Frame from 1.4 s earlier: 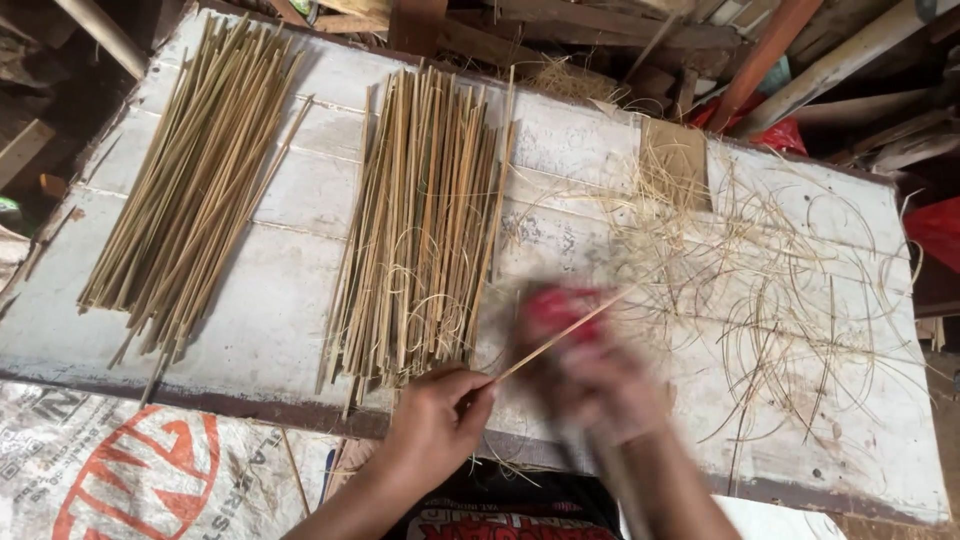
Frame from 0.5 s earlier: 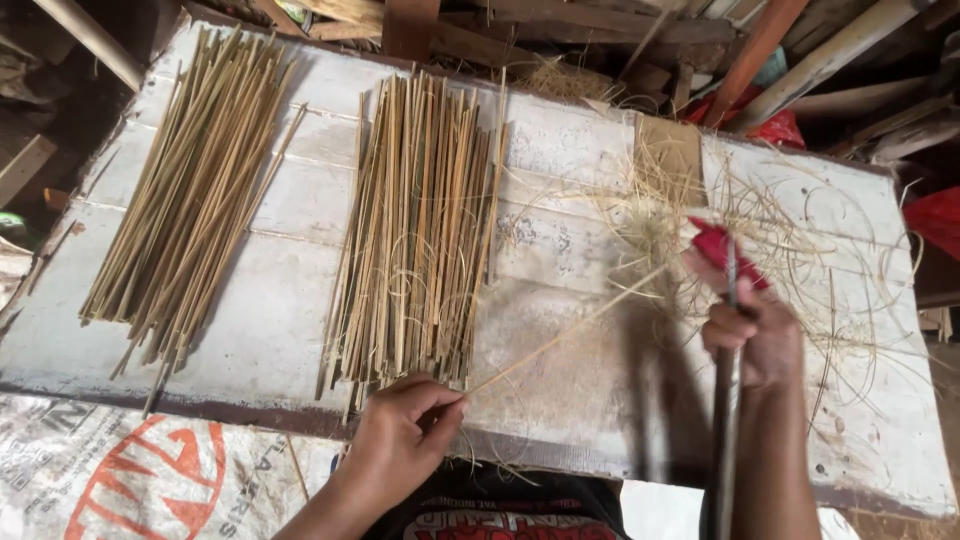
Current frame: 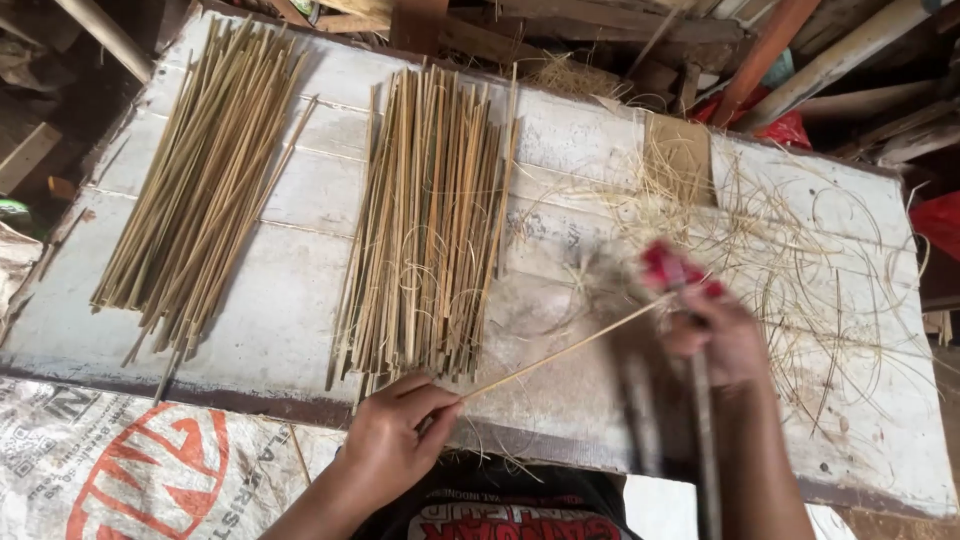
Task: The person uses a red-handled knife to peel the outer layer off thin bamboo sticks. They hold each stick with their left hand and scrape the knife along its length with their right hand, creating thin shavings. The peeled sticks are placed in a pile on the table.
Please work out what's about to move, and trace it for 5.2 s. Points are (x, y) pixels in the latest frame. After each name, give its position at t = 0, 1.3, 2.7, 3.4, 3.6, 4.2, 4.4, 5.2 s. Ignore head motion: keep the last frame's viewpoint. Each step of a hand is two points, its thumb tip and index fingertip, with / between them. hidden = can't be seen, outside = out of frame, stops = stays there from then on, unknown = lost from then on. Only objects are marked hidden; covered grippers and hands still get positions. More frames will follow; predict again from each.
long-handled knife: (702, 397) (629, 328) (648, 406) (691, 416) (713, 415) (736, 380) (600, 445) (734, 407)
thin bamboo stick: (558, 354) (328, 317) hidden hidden hidden hidden hidden hidden
thin bamboo stick: hidden hidden hidden (671, 199) (692, 313) (615, 340) (620, 327) (605, 355)
left hand: (451, 404)/(458, 409) (252, 392)/(258, 393) (493, 241)/(498, 221) (546, 307)/(561, 289) (571, 372)/(577, 352) (512, 401)/(524, 395) (528, 393)/(543, 390) (494, 415)/(504, 414)
right hand: (682, 298)/(663, 253) (609, 252)/(590, 229) (644, 355)/(623, 338) (701, 351)/(667, 332) (717, 335)/(699, 281) (732, 308)/(717, 281) (567, 383)/(555, 381) (728, 317)/(720, 315)

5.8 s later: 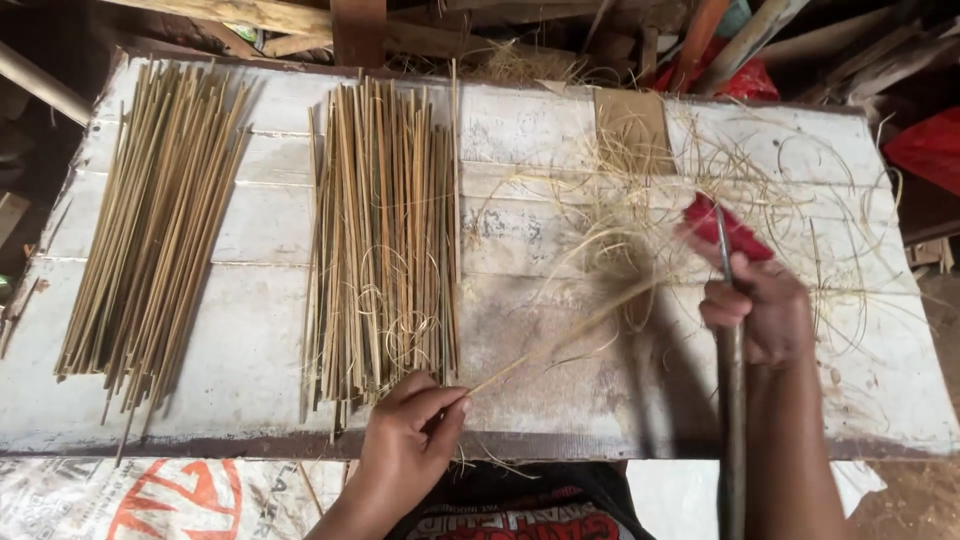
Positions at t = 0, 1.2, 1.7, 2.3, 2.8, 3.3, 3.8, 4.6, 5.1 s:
long-handled knife: (730, 345) (550, 426) (546, 426) (619, 393) (600, 417) (589, 438) (656, 381) (644, 398) (621, 405)
thin bamboo stick: (558, 341) (538, 313) (551, 310) (529, 339) (493, 386) (469, 413) (475, 418) (405, 323) (541, 328)
left hand: (465, 406)/(471, 392) (465, 362)/(469, 355) (465, 377)/(466, 369) (429, 394)/(427, 385) (472, 407)/(480, 399) (483, 410)/(490, 420) (493, 418)/(505, 421) (441, 307)/(443, 295) (465, 378)/(472, 352)
right hand: (734, 261)/(704, 223) (498, 370)/(477, 346) (499, 374)/(476, 357) (589, 316)/(576, 300) (564, 342)/(549, 297) (550, 356)/(526, 344) (645, 311)/(628, 284) (646, 305)/(586, 282) (588, 330)/(570, 287)

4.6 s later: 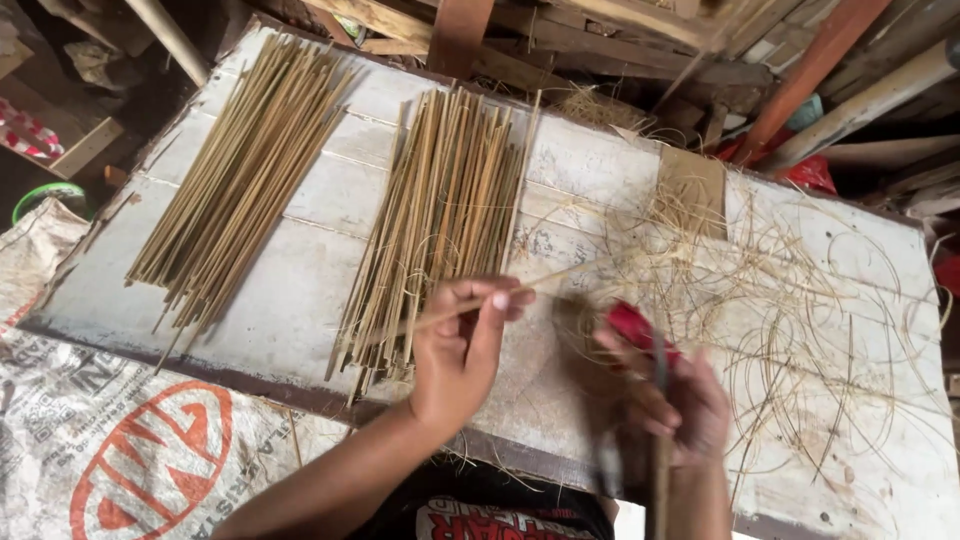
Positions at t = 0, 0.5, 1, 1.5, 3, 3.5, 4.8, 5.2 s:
long-handled knife: (662, 442) (638, 443) (691, 426) (644, 447) (589, 460) (588, 454) (599, 444) (595, 456)
thin bamboo stick: (465, 307) (580, 348) (572, 356) (570, 356) (562, 350) (559, 359) (481, 395) (486, 393)
left hand: (501, 301)/(506, 291) (497, 378)/(509, 355) (482, 406)/(493, 409) (498, 405)/(502, 414) (494, 399)/(502, 396) (484, 396)/(490, 395) (494, 394)/(505, 386) (504, 389)/(507, 389)
right hand: (683, 353)/(626, 319) (622, 362)/(610, 320) (680, 341)/(705, 276) (626, 356)/(626, 317) (557, 382)/(551, 398) (554, 375)/(546, 354) (575, 370)/(566, 359) (571, 381)/(550, 338)

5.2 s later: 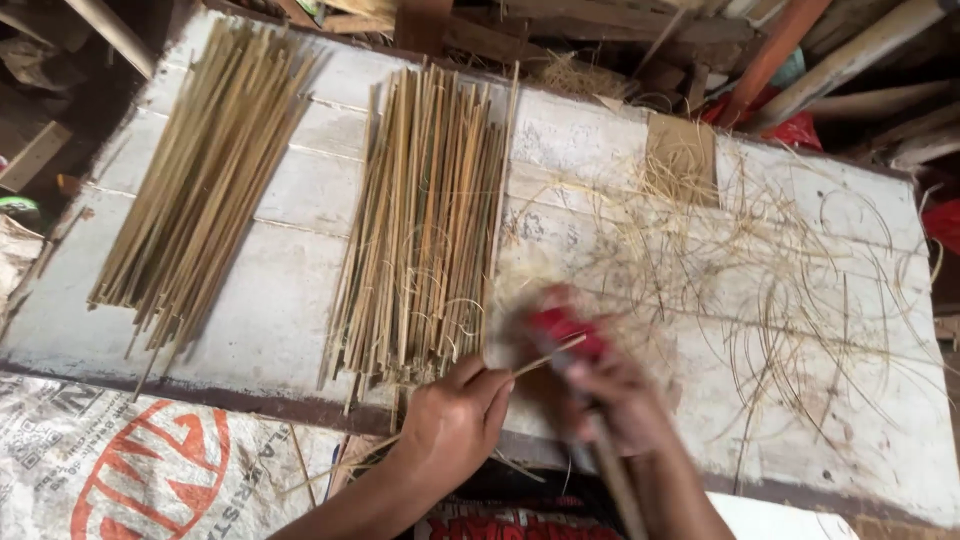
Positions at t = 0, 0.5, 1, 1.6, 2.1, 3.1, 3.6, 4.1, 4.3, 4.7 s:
long-handled knife: (603, 442) (673, 409) (655, 421) (671, 409) (676, 414) (732, 386) (715, 399) (655, 416) (671, 400) (713, 402)
thin bamboo stick: (487, 388) (420, 178) (366, 220) (563, 306) (565, 312) (610, 339) (600, 341) (597, 328) (588, 328) (538, 331)
left hand: (505, 383)/(509, 382) (448, 216)/(461, 220) (402, 241)/(417, 228) (455, 282)/(468, 280) (584, 397)/(596, 375) (477, 395)/(484, 393) (464, 394)/(471, 392) (450, 378)/(467, 384) (435, 388)/(445, 376) (391, 399)/(402, 401)
right hand: (574, 369)/(548, 324) (670, 342)/(651, 287) (654, 349)/(627, 316) (678, 343)/(645, 320) (687, 345)/(655, 326) (740, 307)/(719, 273) (706, 313)/(694, 292) (632, 334)/(617, 322) (650, 324)/(650, 338) (721, 312)/(711, 297)

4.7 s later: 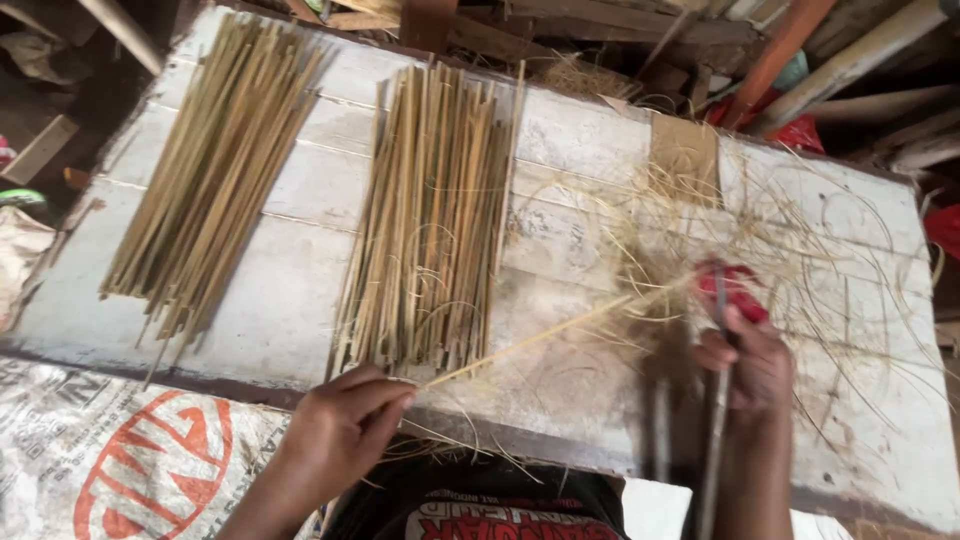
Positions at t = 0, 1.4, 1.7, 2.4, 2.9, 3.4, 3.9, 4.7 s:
long-handled knife: (718, 405) (738, 440) (785, 449) (697, 427) (691, 424) (599, 446) (583, 445) (579, 443)
thin bamboo stick: (510, 165) (510, 165) (510, 165) (515, 161) (503, 236) (632, 316) (631, 313) (608, 311)
clump of bamboo shavings: (667, 247) (668, 249) (655, 99) (665, 93) stops
left hand: (402, 396)/(413, 397) (627, 289)/(632, 286) (666, 101)/(673, 117) (487, 241)/(494, 231) (498, 320)/(502, 345) (522, 377)/(535, 371) (517, 388)/(532, 387) (509, 376)/(518, 387)
right hand: (728, 316)/(718, 301) (760, 382)/(716, 343) (807, 408)/(768, 364) (704, 378)/(684, 370) (699, 361)/(655, 312) (563, 373)/(545, 359) (548, 383)/(531, 363) (540, 382)/(526, 367)

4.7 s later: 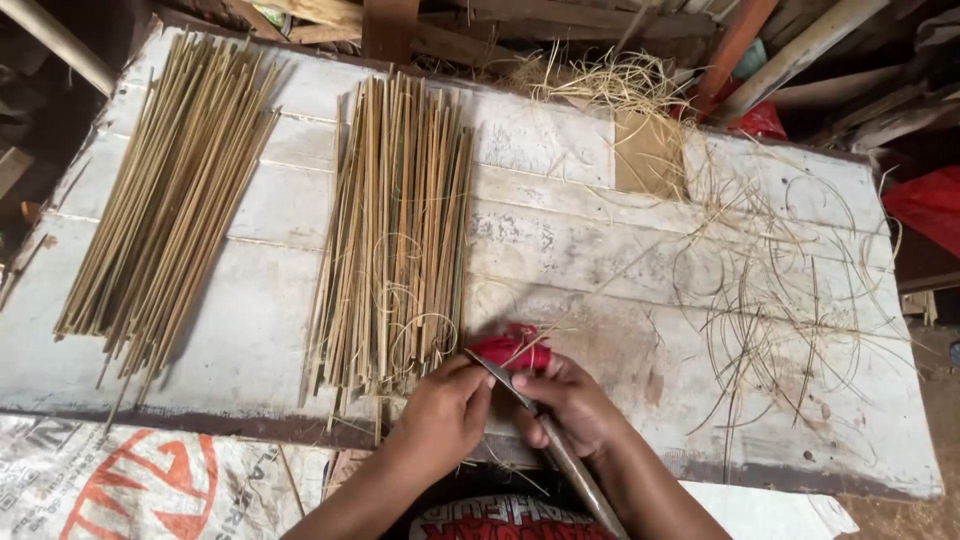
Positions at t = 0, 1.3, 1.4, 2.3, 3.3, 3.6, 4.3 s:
long-handled knife: (555, 442) (565, 453) (605, 439) (699, 390) (589, 429) (637, 398) (642, 408)
thin bamboo stick: (578, 307) (582, 311) (575, 320) (550, 326) (508, 367) (489, 396) (410, 244)
left hand: (481, 381)/(491, 392) (481, 409)/(499, 389) (465, 412)/(491, 392) (458, 427)/(483, 397) (462, 409)/(474, 377) (473, 413)/(484, 412) (409, 255)/(431, 254)
right hand: (513, 385)/(498, 370) (517, 392)/(505, 392) (557, 358)/(532, 324) (683, 301)/(673, 305) (549, 350)/(545, 341) (621, 321)/(602, 299) (637, 367)/(619, 326)

